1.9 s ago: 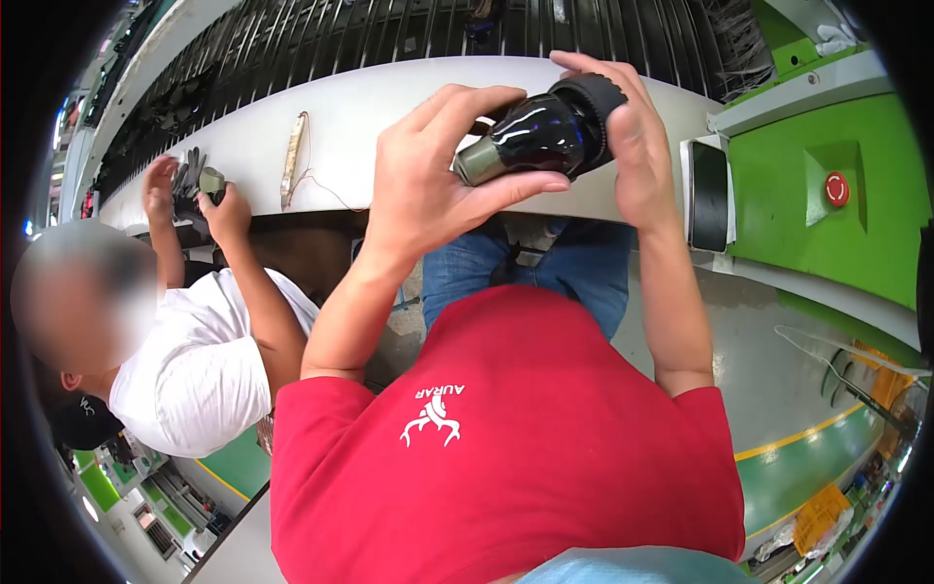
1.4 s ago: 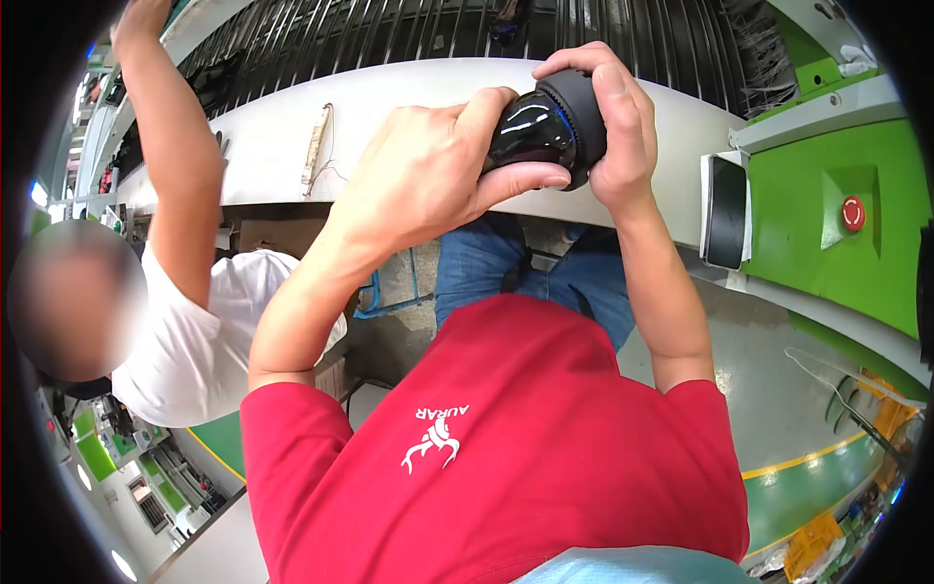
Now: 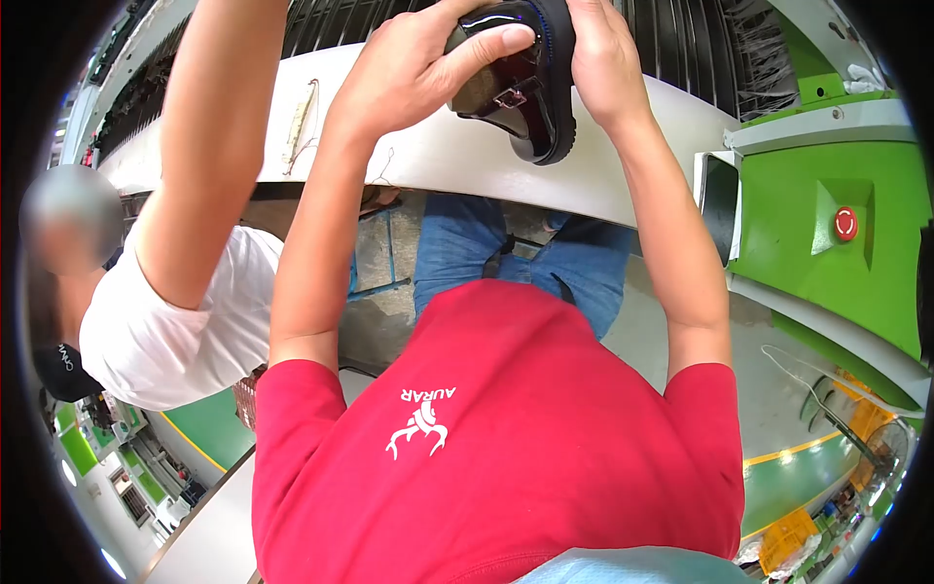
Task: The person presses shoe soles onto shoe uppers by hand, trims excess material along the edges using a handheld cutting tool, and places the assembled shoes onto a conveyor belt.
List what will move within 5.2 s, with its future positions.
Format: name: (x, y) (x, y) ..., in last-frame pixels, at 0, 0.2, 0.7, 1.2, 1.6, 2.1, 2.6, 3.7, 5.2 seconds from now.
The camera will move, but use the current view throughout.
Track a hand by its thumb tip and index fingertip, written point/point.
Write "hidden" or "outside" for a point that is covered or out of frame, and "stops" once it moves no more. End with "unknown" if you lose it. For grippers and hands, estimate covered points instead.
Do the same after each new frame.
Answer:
black patent shoe on green last: (522, 76) (518, 77) (528, 93) (561, 173) (558, 176) (557, 175) (583, 175) (613, 166) (529, 138)
left hand: (524, 32)/(499, 14) (511, 21)/(493, 14) (529, 105)/(503, 44) (515, 202)/(544, 161) (562, 234)/(533, 138) (575, 212)/(554, 129) (568, 208)/(579, 128) (611, 196)/(612, 136) (490, 154)/(478, 98)
right hand: outside outside (560, 36)/(534, 31) (556, 240)/(557, 128) (591, 199)/(583, 172) (601, 191)/(601, 182) (596, 193)/(619, 141) (610, 192)/(631, 151) (567, 182)/(578, 98)

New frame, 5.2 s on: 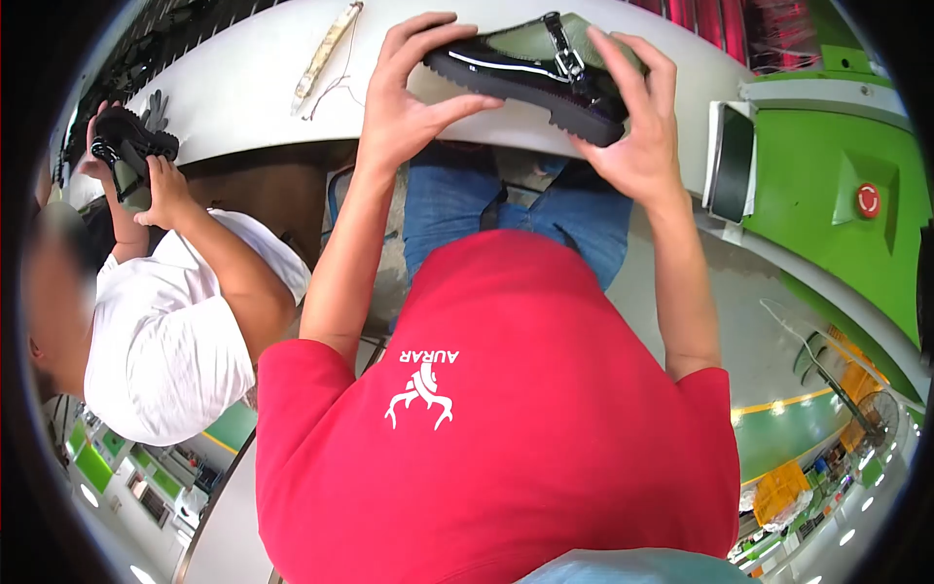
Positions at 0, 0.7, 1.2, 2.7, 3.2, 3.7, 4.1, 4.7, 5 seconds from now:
black patent shoe on green last: (533, 76) (550, 73) (474, 90) (497, 62) (435, 59) (438, 55) (450, 53) (484, 56) (504, 54)
knife with tape-wrapped handle: (324, 55) (324, 55) (324, 55) (566, 16) (492, 17) (479, 11) (609, 7) (627, 29) (592, 17)
thin red wire strand: (341, 85) (341, 85) hidden (536, 140) (507, 154) (477, 170) (525, 160) (544, 147) (552, 132)
left hand: (486, 95)/(470, 32) (511, 90)/(479, 28) (447, 134)/(453, 16) (494, 105)/outside (496, 106)/(481, 29) (501, 106)/(488, 23) (513, 105)/(507, 12) (510, 101)/(508, 2) (524, 109)/(513, 5)
right hand: (577, 126)/(595, 32) (561, 121)/(619, 32) (467, 154)/(458, 2) outside outside outside outside outside outside

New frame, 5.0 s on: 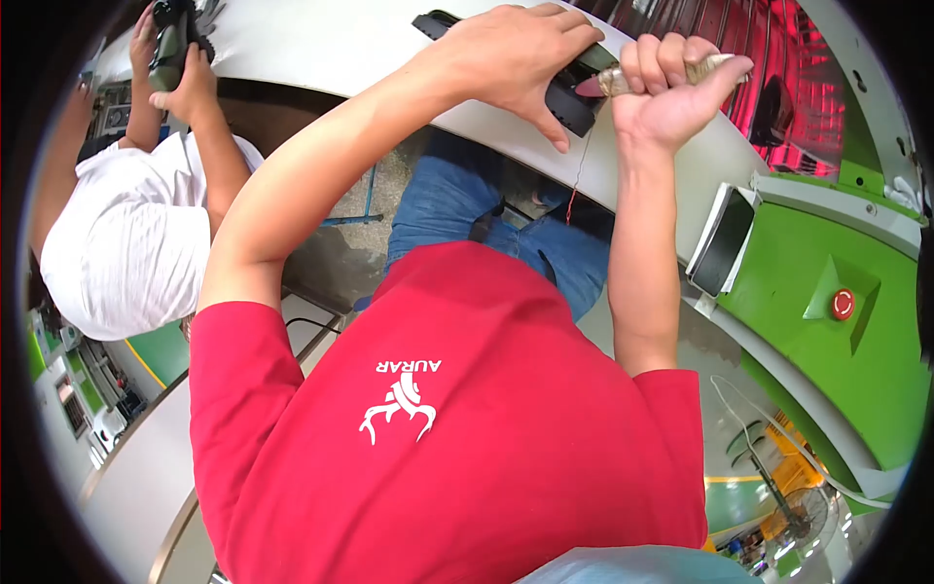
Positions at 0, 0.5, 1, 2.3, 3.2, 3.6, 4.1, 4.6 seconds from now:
black patent shoe on green last: (562, 80) (563, 94) (556, 80) (288, 167) (282, 118) (356, 62) hidden hidden
knife with tape-wrapped handle: (654, 76) (629, 69) (705, 90) outside outside stops
thin red wire strand: (581, 164) (578, 160) (611, 148) hidden hidden hidden hidden (454, 73)
left hand: (561, 135)/(587, 40) (576, 140)/(581, 49) (565, 137)/(594, 36) (367, 210)/(246, 165) (344, 167)/(230, 61) (376, 139)/(300, 51) (473, 79)/(450, 21) (478, 72)/(470, 45)
right hand: (763, 71)/(686, 62) (719, 33)/(669, 43) (788, 60)/(732, 78) outside (304, 141)/(277, 5) (375, 63)/outside unknown

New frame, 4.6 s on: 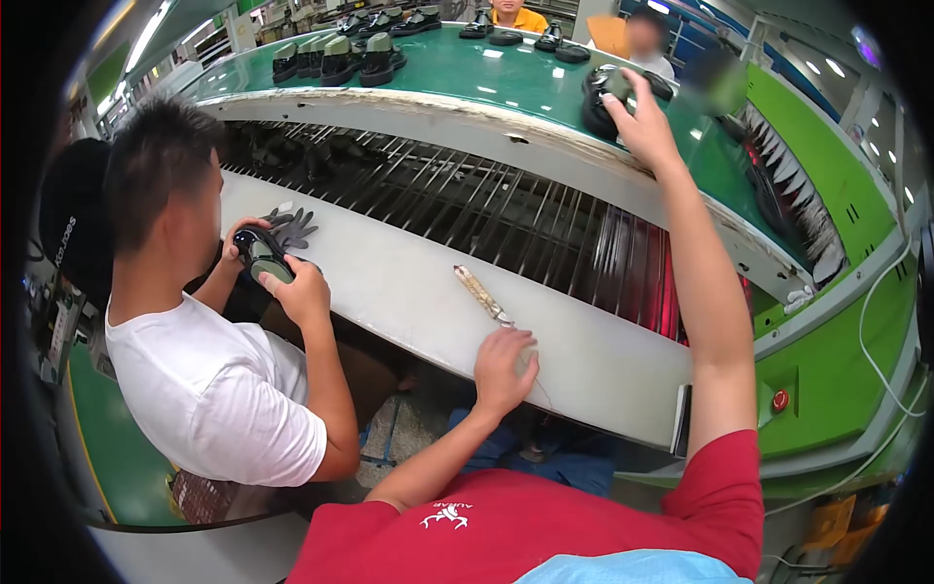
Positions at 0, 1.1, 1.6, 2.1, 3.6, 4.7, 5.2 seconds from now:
black patent shoe on green last: (607, 99) (660, 125) stops
thin red wire strand: (537, 380) (537, 380) (537, 380) (537, 380) (527, 351) (514, 331) (507, 331)
left hand: (535, 357)/(530, 340) (625, 383)/(624, 364) (591, 288)/(599, 276) unknown
right hand: (602, 93)/(629, 70) (687, 154)/(697, 150) (733, 125)/(728, 122) unknown

